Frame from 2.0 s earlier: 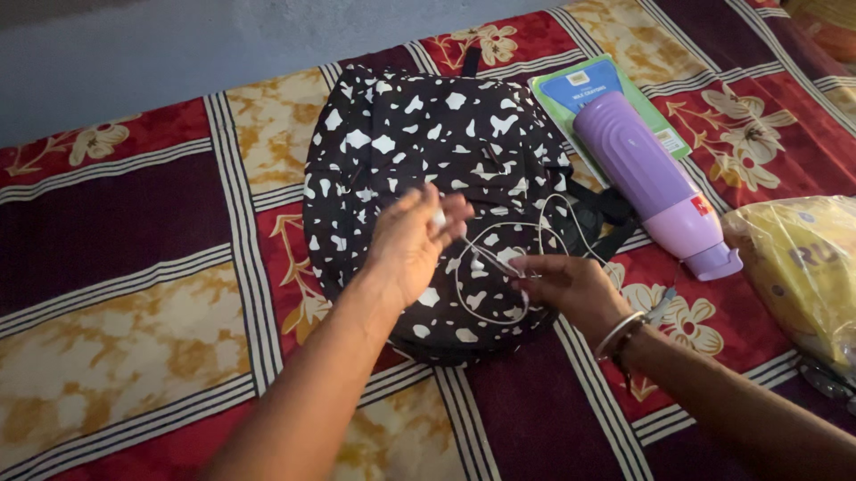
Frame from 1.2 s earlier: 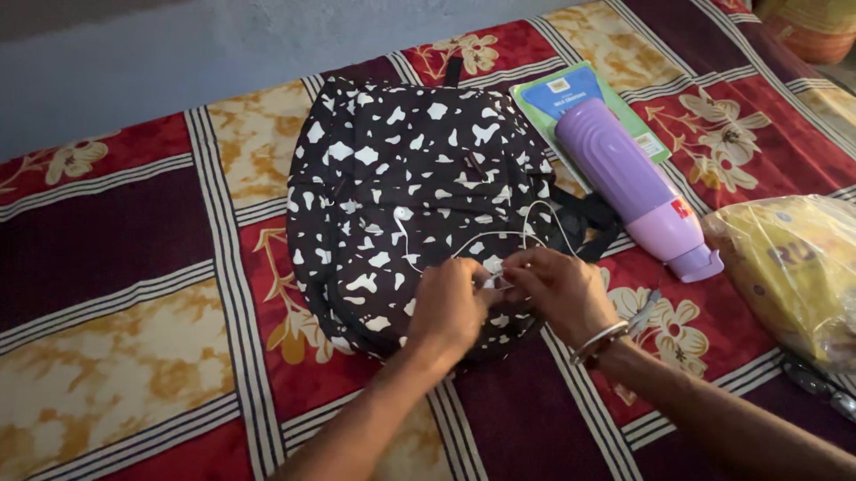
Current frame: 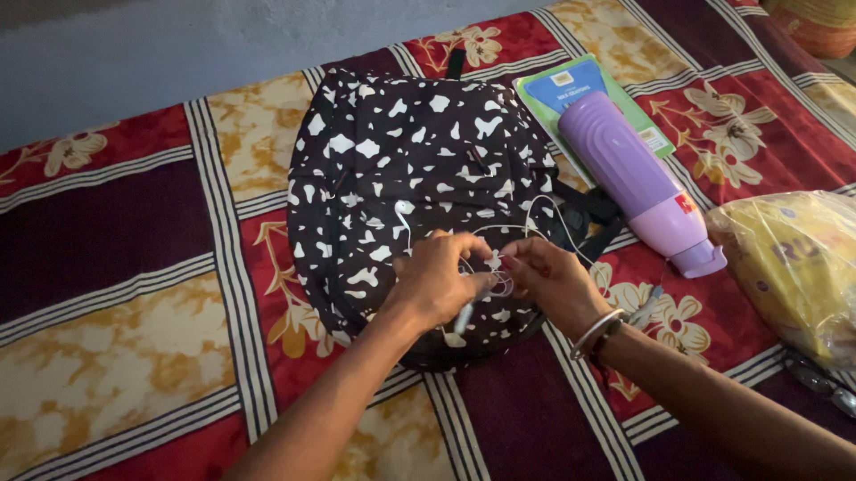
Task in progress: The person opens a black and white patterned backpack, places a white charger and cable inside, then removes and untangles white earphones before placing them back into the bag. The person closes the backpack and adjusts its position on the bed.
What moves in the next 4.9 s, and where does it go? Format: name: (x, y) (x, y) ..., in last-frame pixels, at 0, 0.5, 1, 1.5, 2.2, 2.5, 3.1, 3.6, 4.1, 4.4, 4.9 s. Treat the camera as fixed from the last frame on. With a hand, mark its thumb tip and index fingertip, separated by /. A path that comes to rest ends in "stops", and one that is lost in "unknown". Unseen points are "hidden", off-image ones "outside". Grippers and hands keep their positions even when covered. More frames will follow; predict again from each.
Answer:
white wired earphones: (492, 263) (490, 263) (495, 255) (486, 266) (485, 245) (497, 230) (505, 219) (494, 260) (502, 263) (512, 275) (518, 278)
left hand: (499, 281)/(487, 262) (486, 263)/(486, 277) (485, 239)/(487, 258) (470, 266)/(473, 286) (453, 233)/(455, 249) (492, 234)/(485, 228) (506, 197)/(500, 202) (491, 254)/(476, 252) (490, 285)/(485, 282) (486, 290)/(498, 271) (500, 295)/(502, 289)
right hand: (506, 262)/(502, 264) (498, 274)/(495, 268) (523, 237)/(513, 243) (510, 251)/(501, 274) (519, 230)/(499, 252) (516, 228)/(507, 238) (505, 224)/(498, 220) (519, 259)/(510, 256) (523, 252)/(513, 270) (527, 267)/(507, 275) (529, 240)/(529, 249)

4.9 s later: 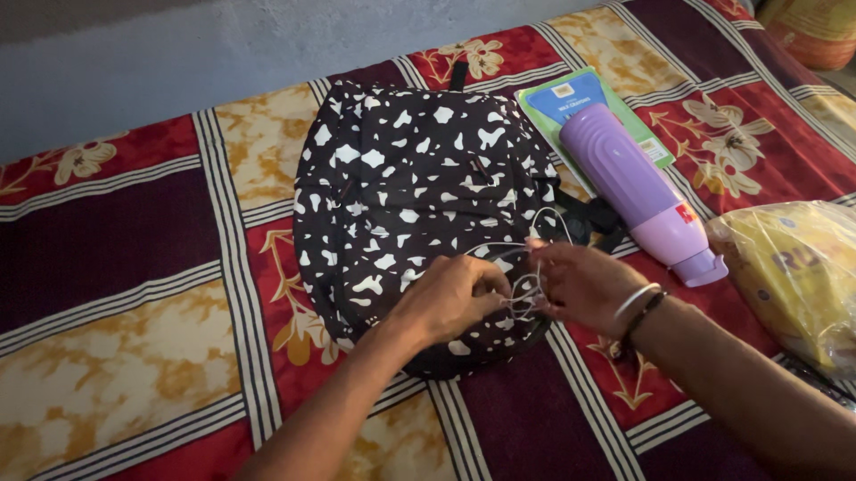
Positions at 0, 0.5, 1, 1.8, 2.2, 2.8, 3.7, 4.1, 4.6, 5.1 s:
white wired earphones: (522, 286) (517, 265) (504, 267) (513, 251) (501, 258) (504, 258) (485, 277) (490, 281) (488, 277) (492, 292)
left hand: (504, 303)/(506, 297) (487, 301)/(491, 296) (494, 281)/(489, 274) (497, 255)/(493, 261) (479, 204)/(487, 218) (468, 188)/(486, 209) (468, 222)/(470, 240) (478, 230)/(477, 248) (464, 234)/(455, 249) (432, 237)/(431, 229)
right hand: (532, 248)/(532, 258) (586, 220)/(587, 210) (515, 261)/(513, 236) (512, 277)/(507, 240) (515, 263)/(511, 268) (519, 253)/(505, 254) (495, 270)/(489, 268) (492, 278)/(491, 275) (502, 269)/(496, 272) (508, 297)/(498, 282)

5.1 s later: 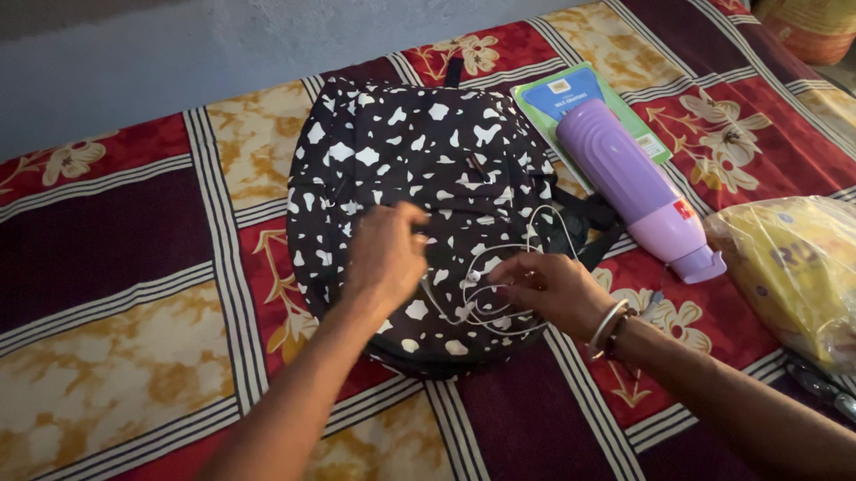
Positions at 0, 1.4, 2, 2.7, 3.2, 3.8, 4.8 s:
white wired earphones: (487, 290) (478, 239) (387, 267) (372, 241) (389, 256) (399, 261) (386, 249)
left hand: (426, 235)/(425, 227) (552, 190)/(558, 168) (352, 194)/(334, 145) (365, 81)/(378, 111) (449, 160)/(425, 66) (479, 151)/(481, 157) (525, 113)/(508, 124)
right hand: (503, 295)/(493, 280) (536, 153)/(531, 165) (618, 129)/(626, 151) (528, 88)/(521, 132) (558, 16)/(512, 33) (514, 65)/(472, 72) (541, 26)/(515, 39)

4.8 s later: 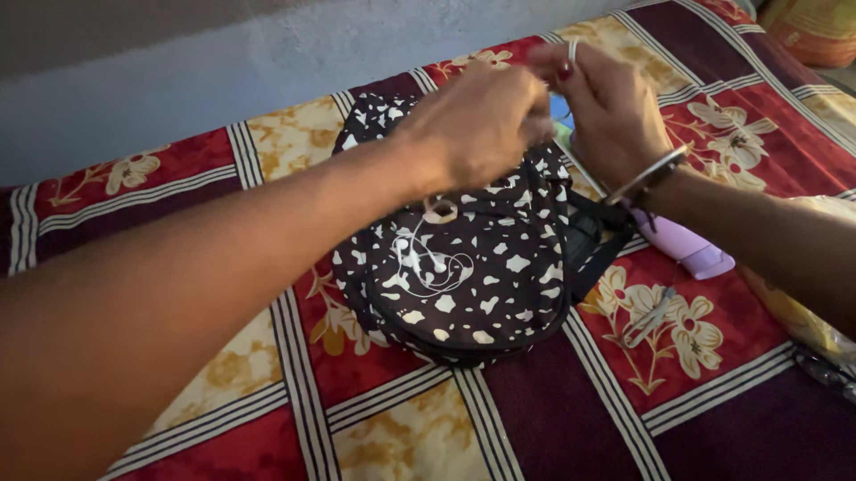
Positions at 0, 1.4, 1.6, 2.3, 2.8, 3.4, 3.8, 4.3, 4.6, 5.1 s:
white wired earphones: (431, 247) (456, 207) (460, 221) (426, 159) (547, 120) (545, 88) (565, 61) (593, 44) (590, 63) (551, 50)
left hand: (551, 128)/(535, 137) (505, 20)/(491, 49) (528, 116)/(527, 134) (534, 8)/(527, 45) (569, 127)/(550, 126) (568, 34)/(553, 60) outside/(517, 22) (531, 157)/(538, 184) (577, 128)/(557, 130) (537, 9)/(526, 45)
right hand: (562, 56)/(539, 66) (594, 41)/(555, 67) outside (564, 47)/(541, 86) outside/(576, 0) (577, 19)/(564, 62) outside/(594, 11) outside (589, 72)/(561, 84) outside/(679, 10)

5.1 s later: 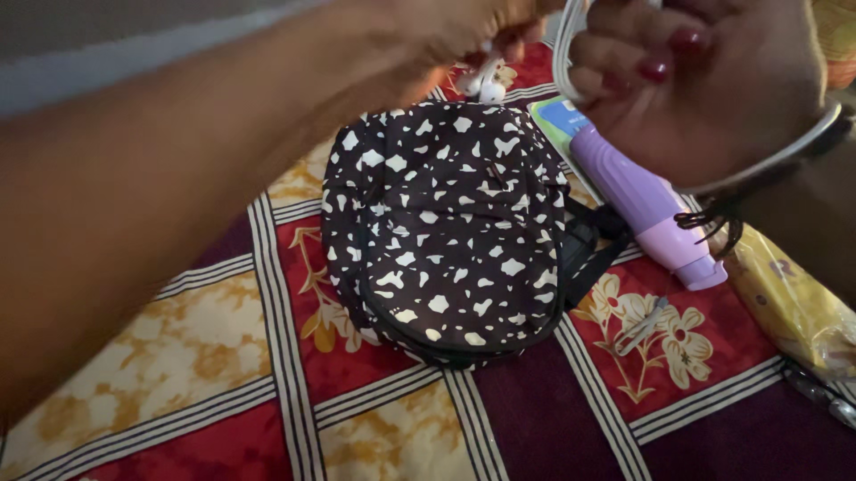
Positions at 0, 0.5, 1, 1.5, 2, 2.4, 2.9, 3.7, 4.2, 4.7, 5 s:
black and white patterned backpack: (445, 227) (445, 227) (445, 227) (445, 227) (448, 227) (447, 223) (447, 217) (447, 206) stops
white wired earphones: (562, 53) (569, 73) (546, 55) (482, 157) (496, 157) (510, 262) (479, 198) hidden hidden hidden hidden
left hand: (548, 13)/(535, 48) (574, 63)/(589, 87) (542, 11)/(535, 50) (477, 120)/(474, 144) (490, 117)/(492, 148) (518, 227)/(517, 245) (467, 180)/(464, 184) (394, 149)/(368, 138) (422, 191)/(416, 178) (421, 188)/(415, 180) (450, 251)/(445, 244)
right hand: outside/(693, 18) outside (592, 57)/(566, 75) (503, 202)/(490, 216) (514, 361)/(474, 319) (531, 157)/(535, 156) unknown

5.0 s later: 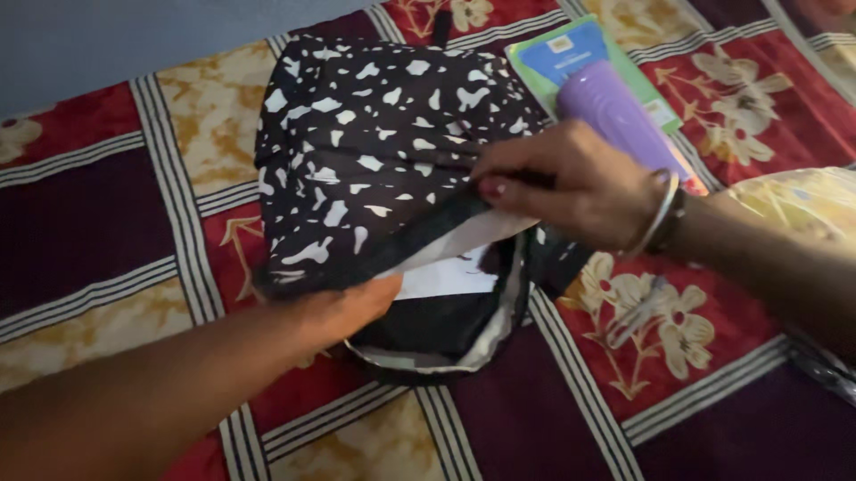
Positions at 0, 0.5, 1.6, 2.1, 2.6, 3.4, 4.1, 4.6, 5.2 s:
purple water bottle: (626, 136) (626, 136) (650, 155) (651, 181) stops
dark-framed eyeglasses: (825, 367) (825, 367) (825, 367) (825, 367) (825, 367) (836, 372) (578, 135) (466, 80) (327, 37)
left hand: (412, 254)/(407, 243) (493, 346)/(479, 323) (515, 260)/(511, 207) (517, 260)/(513, 207) (520, 260)/(518, 208) (521, 257)/(517, 205) (556, 86)/(544, 127) (491, 118)/(485, 52) (363, 43)/(356, 52)
right hand: (493, 193)/(484, 197) (548, 265)/(532, 252) (645, 259)/(677, 241) (706, 264)/(685, 267) outside (833, 339)/(809, 308) (641, 110)/(623, 102) (494, 88)/(484, 96) (384, 99)/(374, 33)

